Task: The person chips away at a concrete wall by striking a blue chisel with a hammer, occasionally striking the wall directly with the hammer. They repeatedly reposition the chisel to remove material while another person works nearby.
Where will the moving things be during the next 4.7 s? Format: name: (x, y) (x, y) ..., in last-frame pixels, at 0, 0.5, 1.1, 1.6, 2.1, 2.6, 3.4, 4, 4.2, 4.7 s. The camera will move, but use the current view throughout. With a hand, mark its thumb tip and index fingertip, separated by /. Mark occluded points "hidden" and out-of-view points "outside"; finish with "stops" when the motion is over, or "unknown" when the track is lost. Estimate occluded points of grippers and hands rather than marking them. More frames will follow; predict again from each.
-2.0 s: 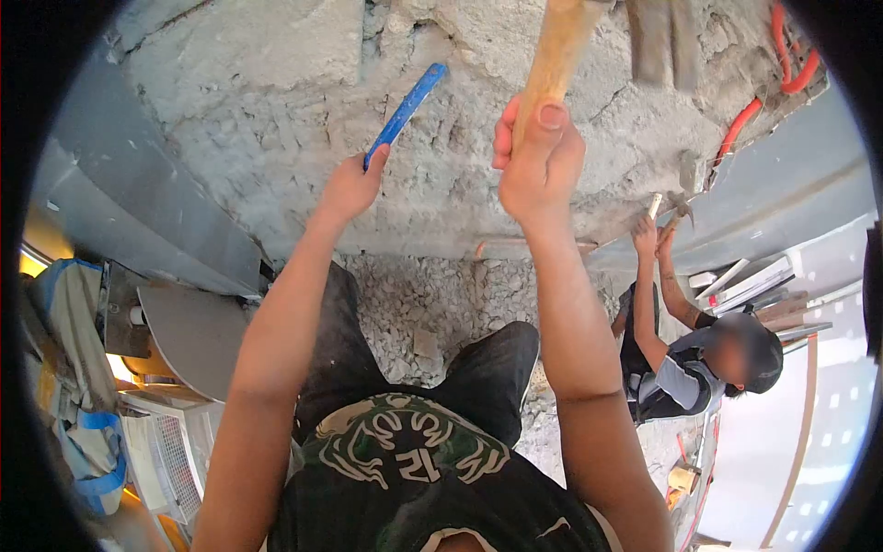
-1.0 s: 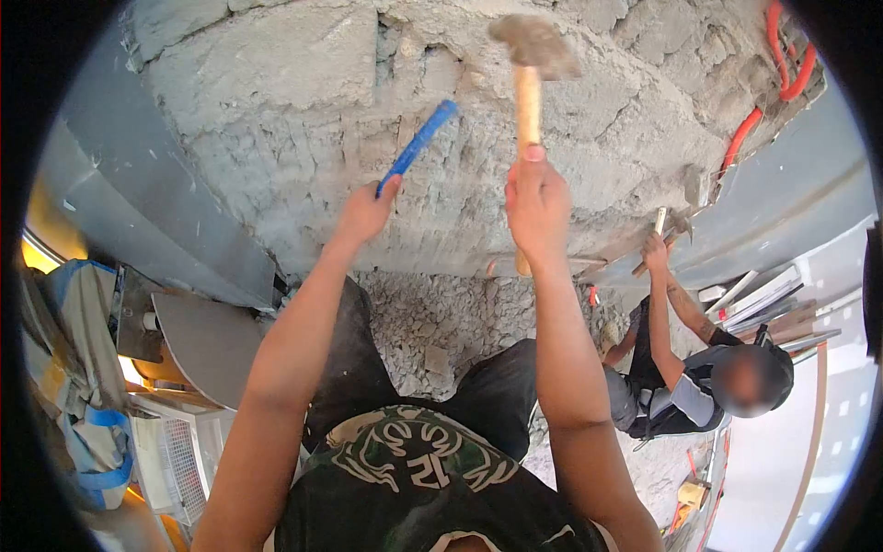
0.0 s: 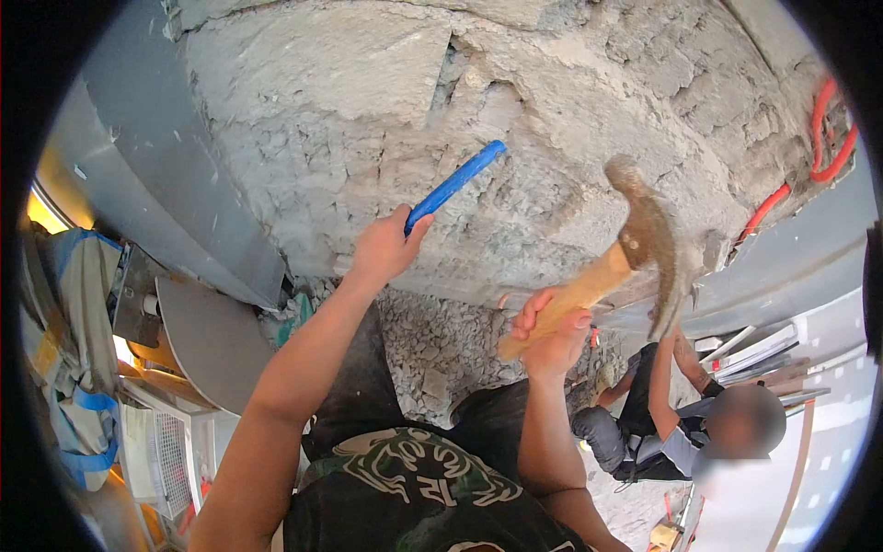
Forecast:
blue chisel: (453, 185) (452, 175) (452, 181) (464, 177) (456, 181) (454, 180) (475, 220) (715, 446) (731, 434) (743, 406)
claw hammer with wooden handle: (600, 277) (514, 221) (624, 302) (541, 243) (500, 243) (620, 264) (580, 262) (682, 353) (677, 350) (672, 359)
left hand: (430, 214)/(407, 223) (436, 209)/(416, 226) (430, 212)/(405, 217) (441, 212)/(414, 215) (435, 210)/(407, 216) (433, 216)/(407, 224) (452, 261)/(423, 263) outside/(643, 475) outside/(669, 436) (601, 550)/(629, 446)
right hand: (593, 314)/(536, 299) (519, 220)/(494, 244) (612, 330)/(566, 269) (539, 253)/(500, 263) (506, 248)/(472, 266) (617, 284)/(561, 264) (576, 276)/(533, 281) (692, 375)/(641, 338) (683, 374)/(631, 337) (679, 378)/(625, 346)

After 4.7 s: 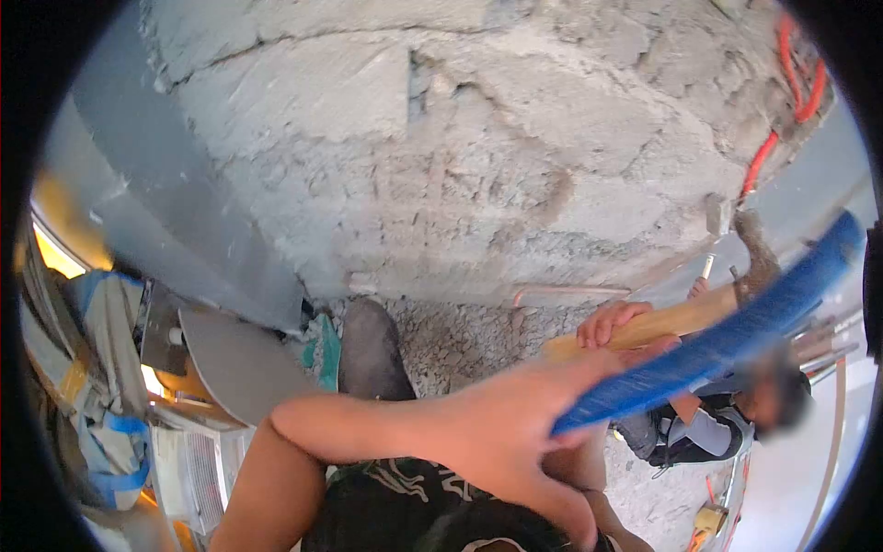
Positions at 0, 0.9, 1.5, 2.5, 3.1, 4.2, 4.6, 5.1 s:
blue chisel: (731, 345) (433, 137) (455, 355) (536, 185) (539, 188) (548, 255) (547, 242) (542, 244)
claw hammer with wooden handle: (669, 322) (626, 317) (619, 349) (673, 311) (693, 287) (596, 310) (611, 324) (566, 295)
left hand: (589, 518)/(611, 404) (397, 176)/(372, 179) (429, 364)/(412, 355) (510, 213)/(486, 218) (518, 217)/(495, 226) (526, 270)/(508, 265) (525, 252)/(504, 245) (516, 257)/(493, 249)
right hand: (679, 340)/(619, 315) (564, 301)/(570, 313) (569, 321)/(576, 334) (657, 315)/(620, 285) (682, 287)/(646, 260) (573, 315)/(572, 325) (588, 314)/(585, 321) (550, 291)/(546, 296)

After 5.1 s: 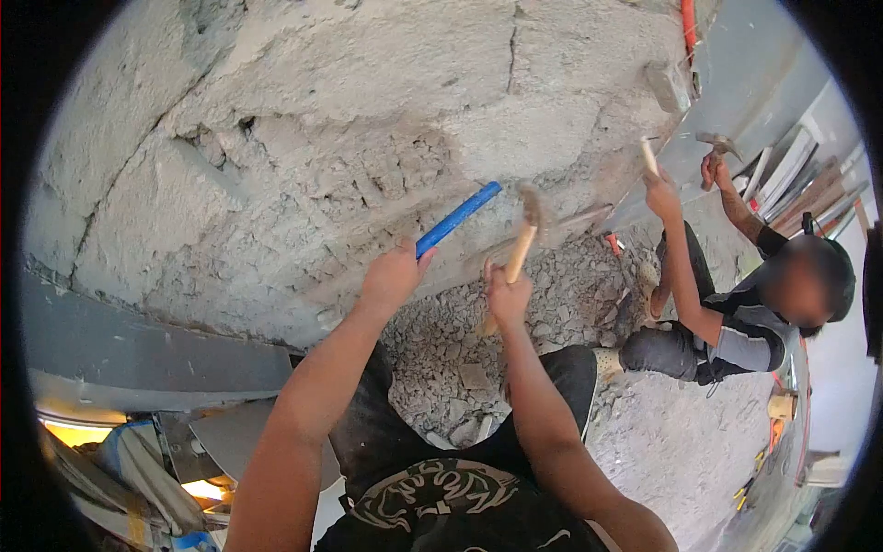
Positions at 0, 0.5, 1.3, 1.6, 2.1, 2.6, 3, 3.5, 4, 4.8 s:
claw hammer with wooden handle: (516, 259) (511, 272) (592, 294) (519, 263) (511, 263) (508, 266) (548, 300) (560, 281) (560, 283) (542, 248)
left hand: (430, 249)/(404, 250) (435, 245)/(410, 250) (444, 253)/(423, 264) (445, 255)/(426, 266) (448, 254)/(437, 270) (454, 262)/(439, 270) (460, 262)/(449, 274) stops
right hand: (495, 263)/(494, 270) (490, 276)/(489, 283) (545, 260)/(538, 263) (501, 269)/(502, 278) (499, 275)/(500, 281) (492, 276)/(494, 281) (499, 264)/(497, 266) (500, 254)/(502, 258) (510, 260)/(512, 253) (516, 270)/(516, 278)

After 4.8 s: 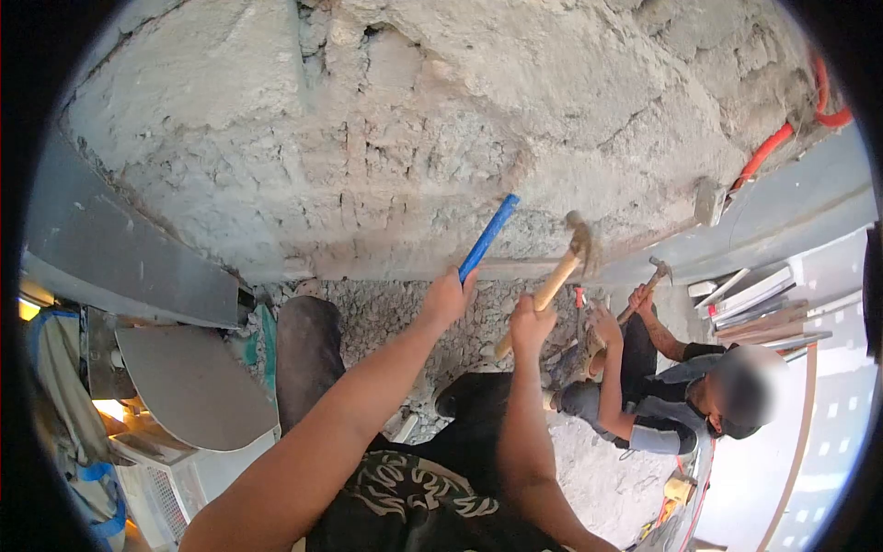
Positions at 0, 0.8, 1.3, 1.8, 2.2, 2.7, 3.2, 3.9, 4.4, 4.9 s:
blue chisel: (487, 236) (488, 236) (488, 236) (488, 236) (476, 245) (468, 252) (466, 238) (459, 220) (454, 213) (451, 209)
claw hammer with wooden handle: (550, 286) (597, 330) (599, 325) (608, 321) (526, 295) (530, 296) (535, 282) (559, 251) (579, 253) (553, 239)
left hand: (473, 271)/(456, 278) (473, 268)/(457, 276) (473, 268)/(457, 276) (475, 270)/(458, 277) (463, 275)/(445, 284) (449, 281)/(431, 282) (447, 269)/(429, 273) (441, 248)/(422, 263) (436, 234)/(407, 258) (429, 230)/(401, 253)
right hand: (519, 296)/(516, 303) (555, 283)/(546, 290) (559, 286)/(560, 285) (555, 291)/(562, 288) (500, 304)/(500, 312) (501, 308)/(499, 313) (503, 293)/(500, 306) (535, 265)/(517, 262) (551, 272)/(532, 270) (525, 259)/(518, 269)

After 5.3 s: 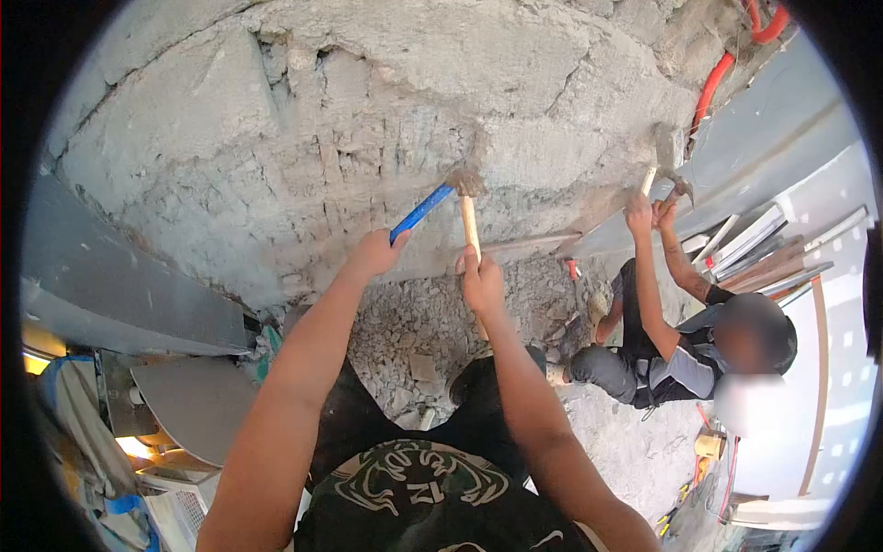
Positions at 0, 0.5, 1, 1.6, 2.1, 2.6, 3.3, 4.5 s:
blue chisel: (421, 210) (430, 218) (432, 217) (431, 220) (435, 245) (449, 212) stops
claw hammer with wooden handle: (472, 241) (555, 295) (529, 256) (496, 266) (493, 266) (551, 276) (553, 263) (481, 254)
left hand: (408, 225)/(389, 242) (411, 245)/(392, 250) (415, 243)/(397, 253) (417, 249)/(401, 264) (413, 272)/(398, 270) (430, 238)/(410, 239) (438, 233)/(414, 239) (434, 230)/(411, 240)
right hand: (467, 243)/(469, 258) (513, 274)/(507, 266) (511, 249)/(485, 249) (513, 263)/(483, 267) (497, 274)/(479, 297) (553, 284)/(515, 274) (559, 277)/(522, 257) (506, 251)/(474, 266)

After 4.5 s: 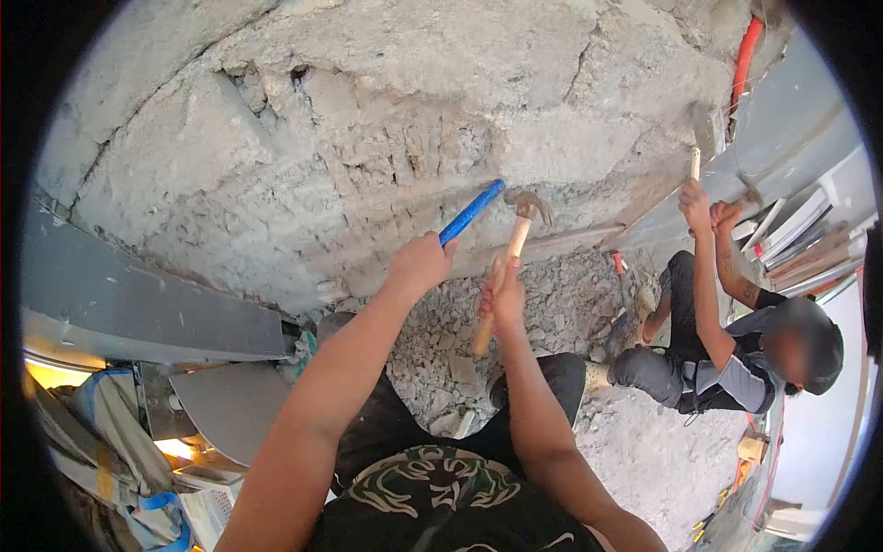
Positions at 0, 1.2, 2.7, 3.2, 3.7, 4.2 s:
blue chisel: (470, 211) (469, 218) (503, 215) stops
claw hammer with wooden handle: (506, 262) (541, 251) (586, 323) (542, 266) (612, 321) (625, 326)
left hand: (453, 240)/(431, 250) (456, 253)/(439, 264) (480, 242)/(457, 244) stops
right hand: (533, 259)/(500, 275) (551, 250)/(520, 270) (554, 311)/(551, 325) (518, 268)/(517, 275) (564, 266)/(560, 269) (579, 271)/(574, 273)

